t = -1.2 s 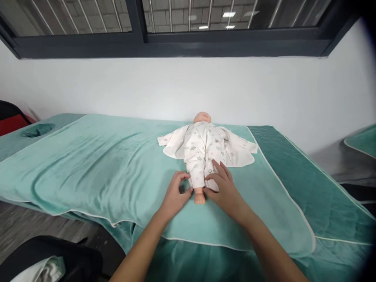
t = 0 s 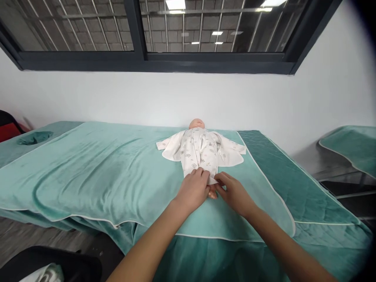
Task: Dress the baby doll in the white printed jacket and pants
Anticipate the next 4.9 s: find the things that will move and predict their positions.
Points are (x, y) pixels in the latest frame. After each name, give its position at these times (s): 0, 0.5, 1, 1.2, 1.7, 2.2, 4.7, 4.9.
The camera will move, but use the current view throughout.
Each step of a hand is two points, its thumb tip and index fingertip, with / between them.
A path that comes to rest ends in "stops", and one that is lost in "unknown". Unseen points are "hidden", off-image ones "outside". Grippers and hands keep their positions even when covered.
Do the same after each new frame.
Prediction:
white printed baby pants: (199, 157) (199, 159) (199, 160) (199, 159) (198, 161) (201, 164) stops
left hand: (207, 185)/(209, 180) (208, 190)/(211, 189) (193, 199)/(196, 194) (188, 195)/(192, 192) (182, 189)/(185, 190) (190, 163)/(191, 159) (186, 165)/(187, 168) (185, 164)/(186, 169)
right hand: (217, 185)/(215, 186) (219, 193)/(220, 195) (207, 196)/(200, 191) (202, 191)/(198, 192) (208, 195)/(203, 193) (212, 169)/(207, 161) (213, 164)/(209, 165) (217, 171)/(213, 172)

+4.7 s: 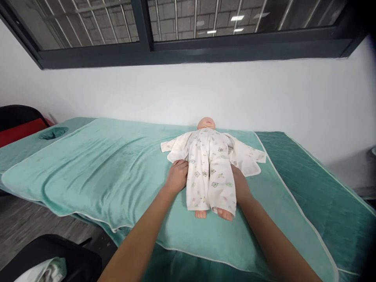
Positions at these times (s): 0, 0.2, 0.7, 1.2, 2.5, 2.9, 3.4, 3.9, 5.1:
left hand: (190, 171)/(192, 174) (190, 170)/(191, 175) (188, 169)/(190, 175) (182, 169)/(187, 173) (172, 153)/(172, 159) (204, 151)/(208, 151) (193, 131)/(195, 133) (192, 121)/(194, 121) (205, 128)/(207, 127)
right hand: (223, 174)/(218, 174) (227, 182)/(223, 182) (227, 181)/(223, 182) (233, 180)/(227, 182) (212, 165)/(213, 170) (217, 133)/(219, 134) (212, 128)/(214, 133) (210, 126)/(207, 128) (208, 127)/(206, 127)

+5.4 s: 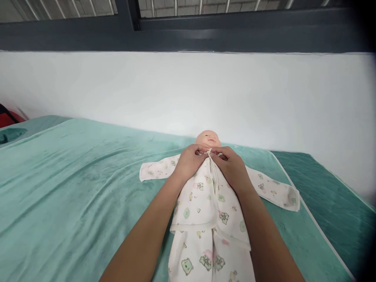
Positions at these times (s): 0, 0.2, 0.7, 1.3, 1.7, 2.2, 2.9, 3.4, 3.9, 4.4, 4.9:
left hand: (210, 153)/(208, 152) (210, 154)/(207, 153) (210, 151)/(207, 156) (204, 156)/(206, 159) (206, 156)/(211, 152) (206, 153)/(214, 152) (199, 155)/(208, 158) (209, 166)/(214, 165) (210, 168)/(212, 169) (211, 167)/(212, 171) (211, 170)/(212, 177)
right hand: (211, 153)/(210, 152) (211, 154)/(210, 152) (210, 156)/(210, 155) (217, 156)/(212, 155) (220, 157)/(213, 158) (223, 157)/(213, 157) (223, 156)/(216, 155) (213, 173)/(218, 172) (218, 165)/(216, 168) (214, 171)/(214, 167) (211, 175)/(212, 171)

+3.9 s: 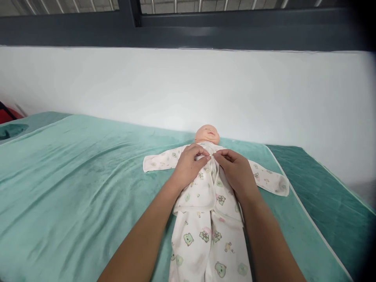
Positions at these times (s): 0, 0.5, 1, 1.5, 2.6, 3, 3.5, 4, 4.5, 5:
left hand: (208, 157)/(210, 158) (209, 156)/(210, 160) (210, 159)/(210, 165) (207, 157)/(206, 160) (214, 172)/(210, 176) (214, 173)/(213, 175) (215, 173)/(213, 174) (214, 172)/(213, 172) (208, 176)/(210, 172) (183, 154)/(187, 151)
right hand: (215, 154)/(214, 157) (212, 159)/(212, 157) (209, 164)/(210, 160) (208, 163)/(210, 158) (219, 167)/(222, 181) (217, 168)/(220, 185) (219, 165)/(218, 179) (218, 165)/(216, 175) (214, 170)/(214, 171) (242, 159)/(241, 157)

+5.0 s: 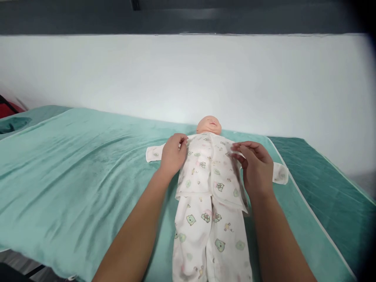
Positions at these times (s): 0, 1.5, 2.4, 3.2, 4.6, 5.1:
white printed baby pants: (211, 229) (211, 229) (211, 229) (211, 229) (207, 235) (210, 224)
left hand: (184, 144)/(188, 141) (144, 156)/(147, 149) (141, 153)/(145, 148) (142, 160)/(147, 152) outside outside
right hand: (242, 147)/(242, 146) (277, 178)/(275, 169) (286, 171)/(283, 158) (278, 188)/(277, 179) outside outside/(243, 278)

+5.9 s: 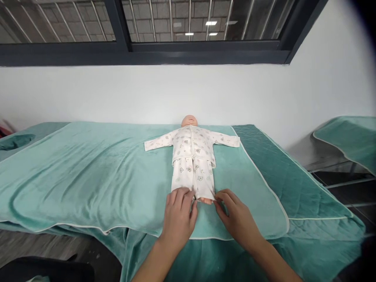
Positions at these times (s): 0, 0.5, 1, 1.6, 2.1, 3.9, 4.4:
white and green diaper: (39, 280) (39, 280) (39, 280) (39, 280) (39, 280) outside hidden
left hand: (193, 203)/(196, 193) (186, 203)/(186, 198) (186, 207)/(188, 205) (169, 191)/(170, 191) (170, 150)/(172, 151) outside unknown
right hand: (217, 203)/(215, 200) (197, 199)/(191, 196) (200, 202)/(195, 203) (211, 215)/(201, 206) (214, 151)/(212, 153) unknown

